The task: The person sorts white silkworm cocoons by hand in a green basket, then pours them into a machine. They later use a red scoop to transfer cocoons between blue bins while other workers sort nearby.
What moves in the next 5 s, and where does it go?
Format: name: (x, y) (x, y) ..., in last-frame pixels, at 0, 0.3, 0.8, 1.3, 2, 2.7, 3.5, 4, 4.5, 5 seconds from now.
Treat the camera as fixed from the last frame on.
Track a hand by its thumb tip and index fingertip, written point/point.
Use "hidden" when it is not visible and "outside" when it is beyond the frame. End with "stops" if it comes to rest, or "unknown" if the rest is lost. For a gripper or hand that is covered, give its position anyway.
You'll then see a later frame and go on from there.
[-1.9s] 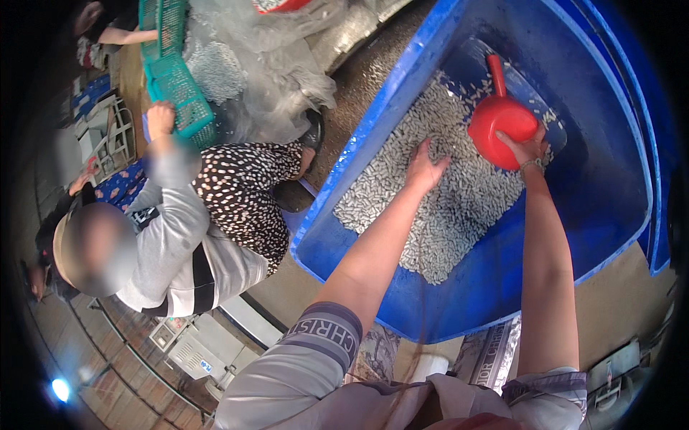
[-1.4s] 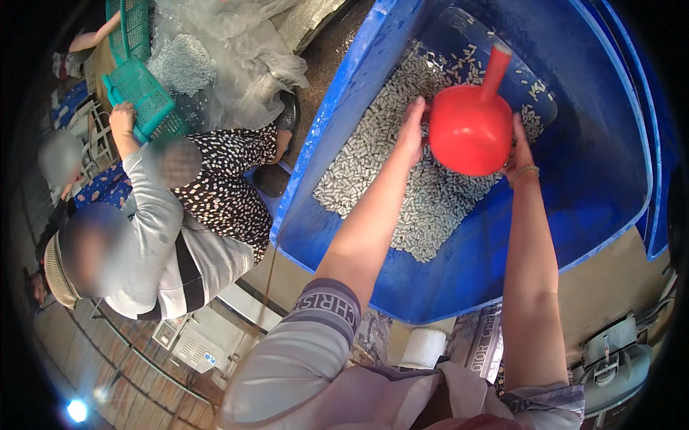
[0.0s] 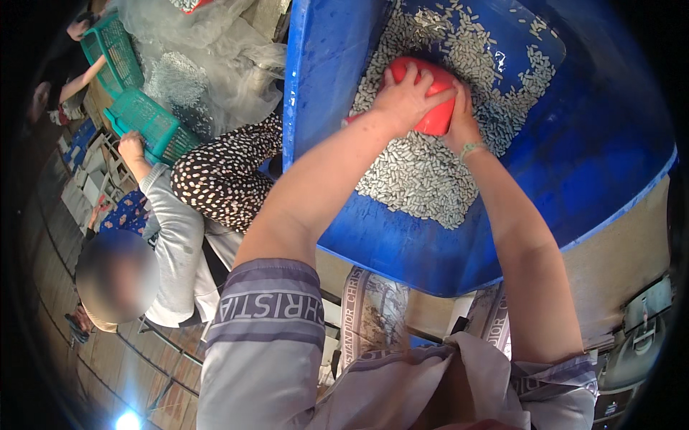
red plastic scoop: (420, 97) (420, 124) (417, 121) (417, 115) (427, 102) (441, 226) (293, 237) (154, 111) (203, 61) (212, 63)
left hand: (410, 114)/(455, 90) (407, 138)/(453, 118) (408, 125)/(463, 108) (414, 120)/(459, 85) (411, 94)/(409, 55) (439, 215)/(438, 160) (381, 235)/(373, 171) (249, 93)/(244, 77) (266, 52)/(263, 45) (289, 73)/(274, 74)
right hand: (445, 121)/(459, 81) (436, 144)/(457, 110) (460, 179)/(457, 187) (464, 129)/(444, 113) (482, 94)/(477, 93) (581, 129)/(553, 110) outside outside outside outside

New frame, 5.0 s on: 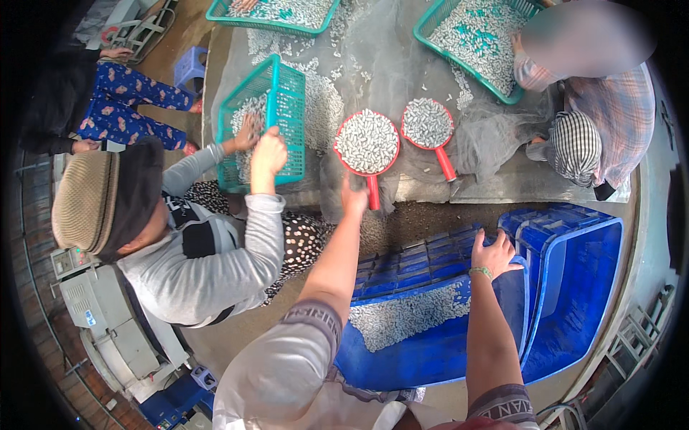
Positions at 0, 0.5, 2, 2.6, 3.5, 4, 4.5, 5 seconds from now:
left hand: (368, 190)/(356, 176) (362, 292)/(362, 279) (356, 302)/(354, 294) (355, 309)/(354, 304) (338, 314)/(338, 310) (406, 207)/(406, 199) (430, 157)/(425, 146) (425, 168)/(425, 156)
right hand: (484, 233)/(502, 232) (483, 229)/(503, 227) (483, 378)/(496, 373) (491, 384)/(498, 379) (499, 375)/(506, 368) (482, 385)/(492, 378) (446, 413)/(452, 411) (450, 414)/(456, 411)

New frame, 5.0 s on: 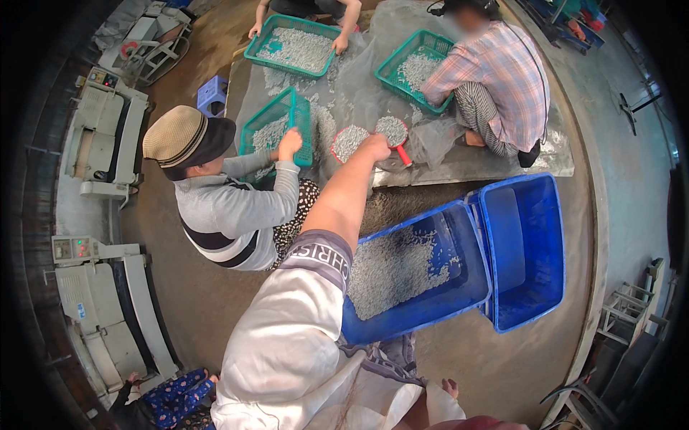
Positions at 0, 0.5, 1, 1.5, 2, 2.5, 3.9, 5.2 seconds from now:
left hand: (387, 152)/(386, 146) (377, 264)/(376, 262) (371, 253)/(370, 250) (384, 269)/(382, 267) (389, 305)/(385, 305) (366, 298)/(362, 295) (346, 304)/(343, 303) (354, 315)/(354, 309)
right hand: (442, 381)/(448, 379) (447, 377)/(452, 375) (450, 374)/(457, 372) (459, 375)/(466, 373) (467, 313)/(473, 306) (467, 279)/(470, 271) (471, 293)/(475, 287) outside

